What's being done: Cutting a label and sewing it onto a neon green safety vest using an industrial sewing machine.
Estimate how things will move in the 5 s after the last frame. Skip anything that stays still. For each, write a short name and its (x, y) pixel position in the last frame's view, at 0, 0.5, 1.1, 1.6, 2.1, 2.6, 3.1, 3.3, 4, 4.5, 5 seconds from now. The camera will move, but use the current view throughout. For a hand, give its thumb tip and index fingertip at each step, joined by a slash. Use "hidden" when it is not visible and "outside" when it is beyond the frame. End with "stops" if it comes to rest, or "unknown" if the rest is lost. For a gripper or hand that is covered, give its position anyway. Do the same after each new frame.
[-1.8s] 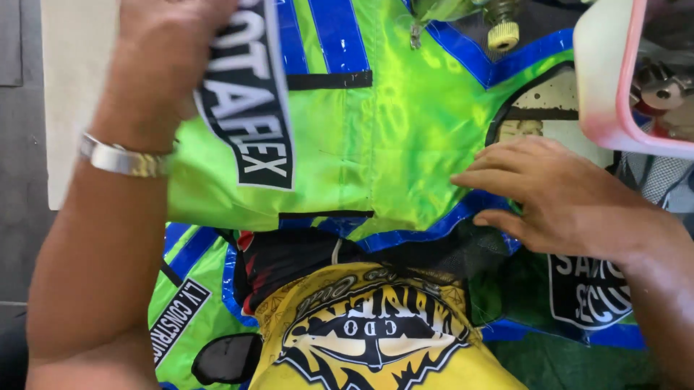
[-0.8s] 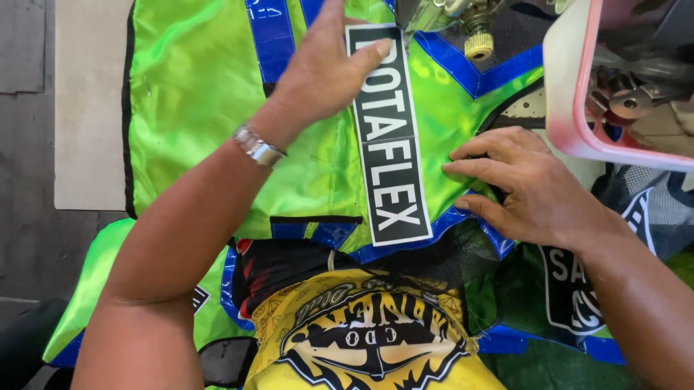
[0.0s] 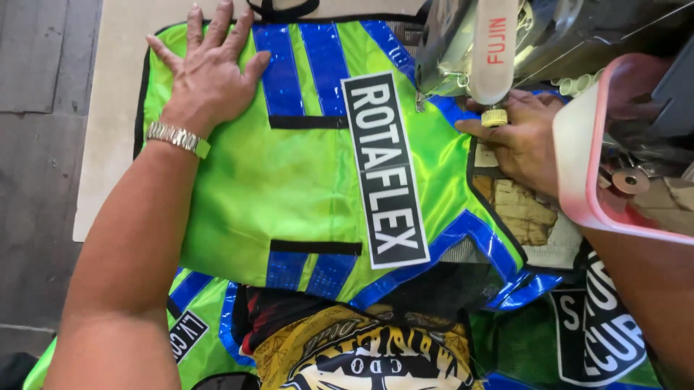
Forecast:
black and white ROTAFLEX label: (385, 168) (385, 168) (379, 139) (377, 149) (374, 151) (373, 155) (374, 137) (375, 140) (368, 130) stops
neon green safety vest with blue stripes: (320, 179) (319, 147) (319, 152) (311, 149) (312, 155) (311, 158) (309, 145) (311, 151) (307, 144) stops
right hand: (493, 131)/(461, 123) (489, 177)/(463, 142) (463, 257)/(445, 225) (425, 253)/(403, 218) (430, 252)/(402, 216) (430, 250)/(402, 217) (428, 252)/(400, 221) (428, 250)/(401, 222) (426, 247)/(400, 216) (419, 244)/(393, 217) (417, 236)/(396, 217)

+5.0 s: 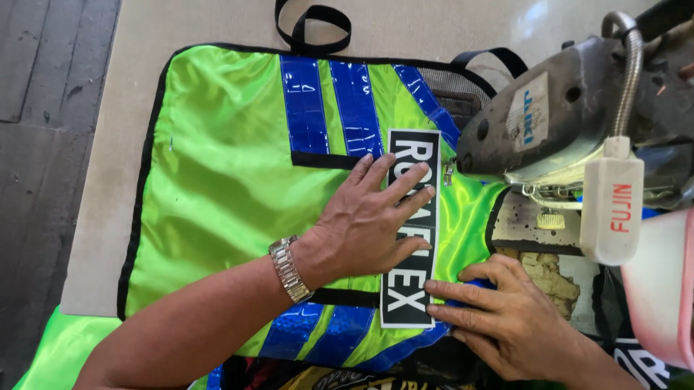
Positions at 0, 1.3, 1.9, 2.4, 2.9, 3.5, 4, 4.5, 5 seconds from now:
black and white ROTAFLEX label: (412, 227) (416, 233) (417, 235) (417, 236) (416, 226) (419, 242) (422, 227) (415, 227) (414, 235)
neon green safety vest with blue stripes: (331, 222) (343, 238) (341, 239) (339, 227) (344, 219) (339, 232) stops
left hand: (430, 245)/(434, 187) (431, 274)/(439, 228) (427, 297)/(446, 237) (418, 275)/(437, 229) (402, 265)/(434, 222) (362, 220)/(437, 178) (385, 185)/(392, 203) (399, 194)/(404, 199) (396, 194)/(396, 202)
right hand: (451, 331)/(429, 309) outside/(439, 339) outside/(413, 363) outside/(408, 364) outside (444, 326)/(434, 319) (481, 298)/(477, 278) (477, 313)/(465, 306) (434, 324)/(421, 315)

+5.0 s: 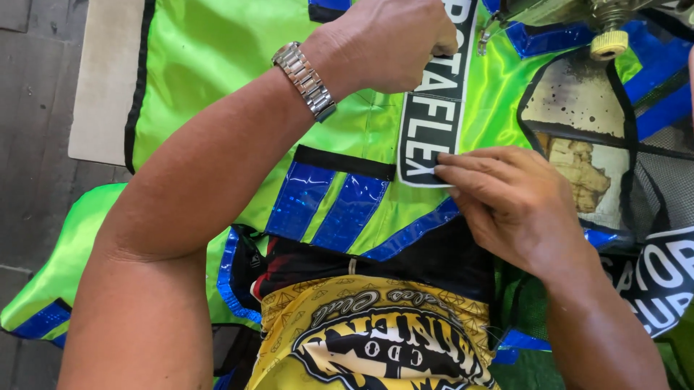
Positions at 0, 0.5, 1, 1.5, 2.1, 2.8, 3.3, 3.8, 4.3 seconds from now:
black and white ROTAFLEX label: (437, 95) (450, 83) (436, 95) (433, 96) (432, 99) (431, 95) (429, 98) stops
left hand: (421, 59)/(419, 66) (428, 59)/(445, 60) (442, 44)/(447, 51) (447, 10)/outside outside unknown
right hand: (449, 187)/(437, 175) (508, 139)/(500, 123) (442, 181)/(435, 167) (434, 193)/(424, 179) (433, 197)/(426, 183) (446, 186)/(435, 182) (430, 197)/(424, 184) (432, 197)/(427, 183) (438, 196)/(431, 183)

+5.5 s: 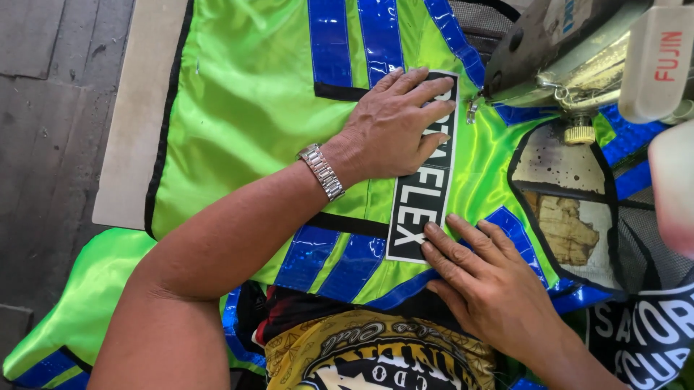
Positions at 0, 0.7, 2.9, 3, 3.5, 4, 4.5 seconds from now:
right hand: (428, 287)/(420, 247) (425, 316)/(426, 271) (497, 328)/(476, 307) (496, 327)/(475, 307) (481, 368)/(460, 357) (484, 251)/(477, 219) (491, 266)/(476, 221)

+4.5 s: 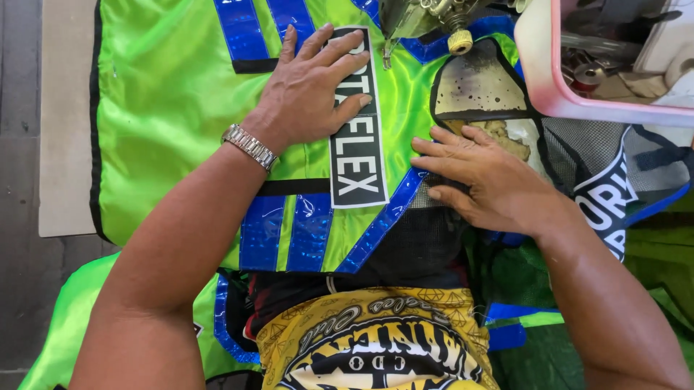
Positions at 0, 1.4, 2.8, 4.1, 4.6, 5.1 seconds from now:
left hand: (369, 101)/(369, 54) (371, 100)/(372, 55) (361, 91)/(348, 78) (352, 70)/(367, 56) (361, 63)/(369, 40) (347, 65)/(367, 65)
right hand: (434, 197)/(411, 159) (497, 360)/(450, 349) (391, 190)/(379, 187) (383, 215)/(363, 203) (374, 217)/(346, 195) (372, 212)/(352, 196)

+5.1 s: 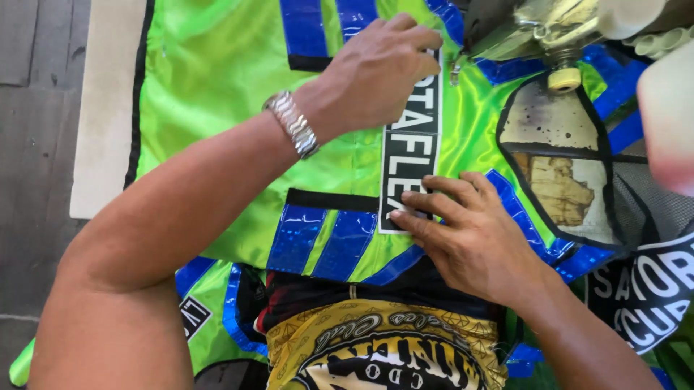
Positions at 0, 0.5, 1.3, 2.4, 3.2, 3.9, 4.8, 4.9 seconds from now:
left hand: (406, 71)/(427, 73) (426, 109)/(440, 79) (428, 139)/(440, 80) (426, 138)/(436, 78) stops
right hand: (411, 236)/(394, 216) (415, 241)/(396, 215) (417, 277)/(402, 231) (459, 207)/(442, 192) (442, 211)/(440, 199) (501, 270)/(496, 274) (377, 260)/(376, 199) (371, 245)/(367, 194)

